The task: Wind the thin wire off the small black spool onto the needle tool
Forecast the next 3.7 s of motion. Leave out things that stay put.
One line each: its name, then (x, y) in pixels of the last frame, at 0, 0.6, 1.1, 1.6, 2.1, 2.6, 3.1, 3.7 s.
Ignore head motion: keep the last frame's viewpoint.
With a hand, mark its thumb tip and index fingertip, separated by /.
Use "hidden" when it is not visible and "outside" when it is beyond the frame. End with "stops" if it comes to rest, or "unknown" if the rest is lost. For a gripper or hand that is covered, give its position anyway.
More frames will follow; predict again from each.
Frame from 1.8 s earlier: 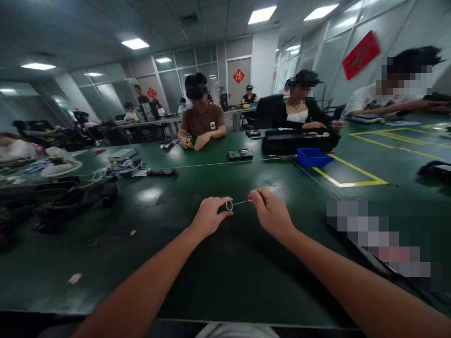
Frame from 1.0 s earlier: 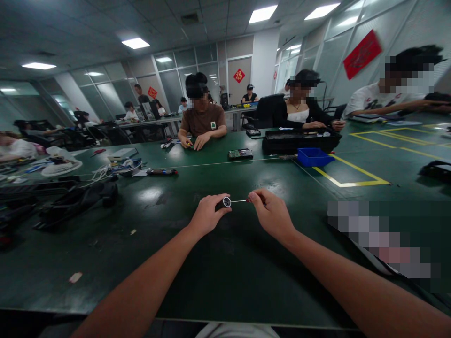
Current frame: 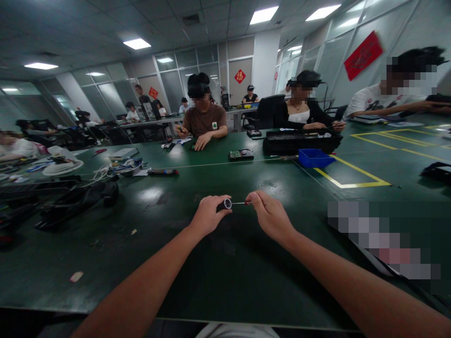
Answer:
small black cylindrical spool with silver rim: (225, 205) (227, 203) (227, 206) (226, 206) (227, 207) (216, 195) (235, 214) (188, 200)
thin red-handled needle tool: (244, 203) (251, 199) (248, 199) (250, 197) (251, 197) (254, 194) (255, 193) (252, 196)
left hand: (231, 211)/(232, 198) (230, 208)/(233, 198) (229, 211)/(233, 199) (230, 211)/(232, 199) (232, 212)/(234, 201) (225, 195)/(225, 195) (241, 217)/(242, 215) (195, 190)/(200, 190)
right hand: (252, 195)/(246, 202) (260, 188)/(258, 194) (254, 190)/(251, 195) (259, 188)/(256, 193) (260, 188)/(256, 193) (265, 186)/(260, 190) (266, 185)/(261, 188) (262, 186)/(258, 192)

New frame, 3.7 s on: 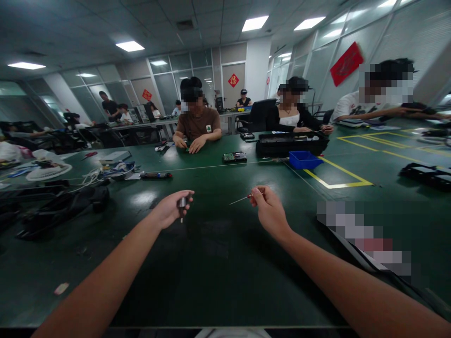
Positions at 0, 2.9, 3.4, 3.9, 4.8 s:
small black cylindrical spool with silver rim: (182, 204) hidden (21, 248) (25, 245) (197, 199)
thin red-handled needle tool: (245, 198) (241, 200) (241, 201) (241, 201) (241, 207)
right hand: (254, 188)/(250, 194) (250, 190)/(247, 196) (250, 190)/(247, 196) (249, 191)/(246, 197) (244, 194)/(245, 203)

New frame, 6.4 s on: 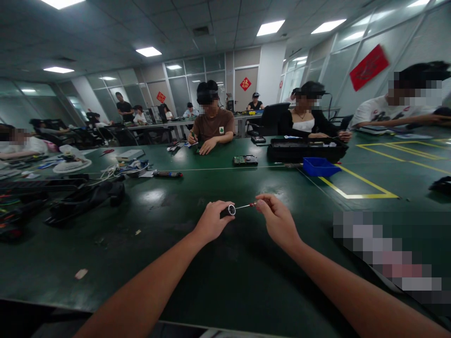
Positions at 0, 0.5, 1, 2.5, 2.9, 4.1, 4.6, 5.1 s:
small black cylindrical spool with silver rim: (229, 210) (229, 210) (224, 205) (137, 203) (77, 223) hidden hidden (210, 198)
thin red-handled needle tool: (249, 206) (254, 204) (256, 199) (255, 200) (254, 201) (254, 200) (253, 201) (254, 214)
left hand: (233, 217)/(236, 205) (232, 215)/(235, 204) (228, 211)/(231, 201) (141, 197)/(144, 193) (82, 219)/(86, 212) unknown
right hand: (258, 200)/(255, 199) (265, 193)/(261, 199) (266, 192)/(263, 195) (265, 193)/(262, 196) (264, 194)/(260, 196) (263, 193)/(260, 196) (263, 194)/(259, 198) (260, 197)/(258, 206)

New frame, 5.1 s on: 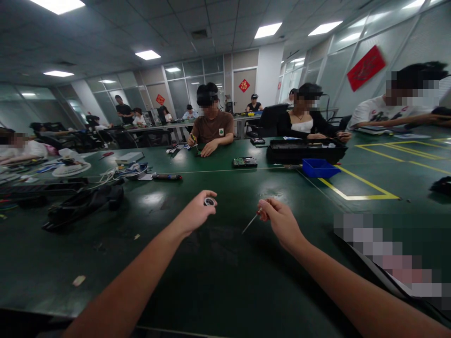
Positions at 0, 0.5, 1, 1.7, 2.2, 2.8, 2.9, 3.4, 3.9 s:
small black cylindrical spool with silver rim: (209, 202) (229, 216) (229, 214) (229, 215) (229, 214) (229, 213) (229, 214) (230, 217) (229, 218)
thin red-handled needle tool: (254, 218) (249, 209) stops
left hand: (213, 209)/(216, 197) (232, 222)/(237, 211) (234, 220)/(236, 207) (234, 221)/(236, 208) (234, 221)/(236, 208) (233, 220)/(235, 207) (234, 220)/(236, 207) stops
right hand: (260, 200)/(258, 210) (259, 201)/(254, 203) (259, 201)/(255, 203) (257, 204)/(251, 209) (259, 204)/(256, 201) (258, 202)/(256, 202) (260, 200)/(256, 202) (261, 199)/(257, 203) (257, 205)/(253, 205)

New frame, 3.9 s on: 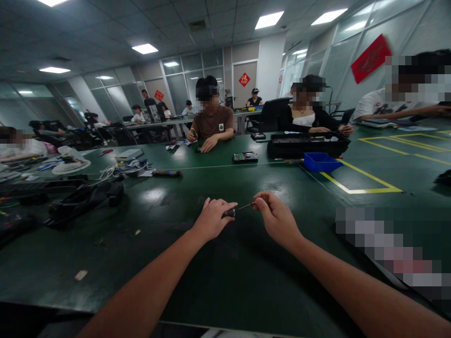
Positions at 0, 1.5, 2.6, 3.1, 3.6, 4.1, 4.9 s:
small black cylindrical spool with silver rim: (229, 213) (240, 207) (127, 198) (92, 215) (53, 234) (51, 235) (59, 233)
thin red-handled needle tool: (249, 205) (262, 191) (259, 194) (257, 195) (255, 197) stops
left hand: (232, 218)/(237, 205) (246, 210)/(246, 206) (127, 192)/(128, 190) unknown
right hand: (257, 199)/(253, 200) (276, 188)/(271, 187) (272, 190)/(266, 190) (269, 191)/(263, 191) stops

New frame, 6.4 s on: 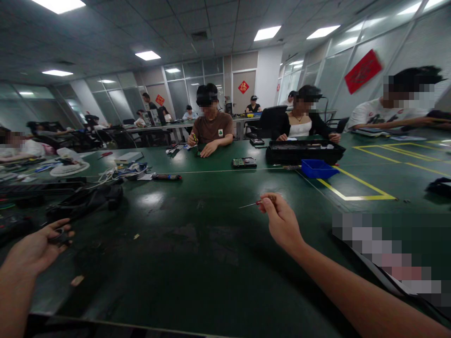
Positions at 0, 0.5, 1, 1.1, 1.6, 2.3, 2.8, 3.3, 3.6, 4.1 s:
small black cylindrical spool with silver rim: (61, 238) (64, 233) (102, 215) (115, 209) (206, 205) (226, 214) (226, 215) (228, 216) (227, 216) (228, 212)
thin red-handled needle tool: (254, 204) (253, 204) (253, 205) (253, 205) (253, 214) (246, 210) (246, 211) (249, 213) (247, 213) (249, 209)
left hand: (64, 237)/(67, 223) (68, 232)/(71, 222) (107, 213)/(111, 205) (120, 206)/(126, 198) (208, 206)/(217, 199) (230, 221)/(234, 211) (232, 222)/(234, 210) (234, 223)/(235, 211) (232, 222)/(234, 211) (232, 218)/(235, 207)
right hand: (264, 198)/(260, 199) (263, 199)/(259, 199) (263, 199)/(259, 200) (264, 199)/(259, 200) (257, 201)/(256, 207) (255, 205)/(252, 204) (253, 206)/(255, 215) (258, 204)/(250, 212) (257, 206)/(249, 210) (261, 198)/(257, 207)

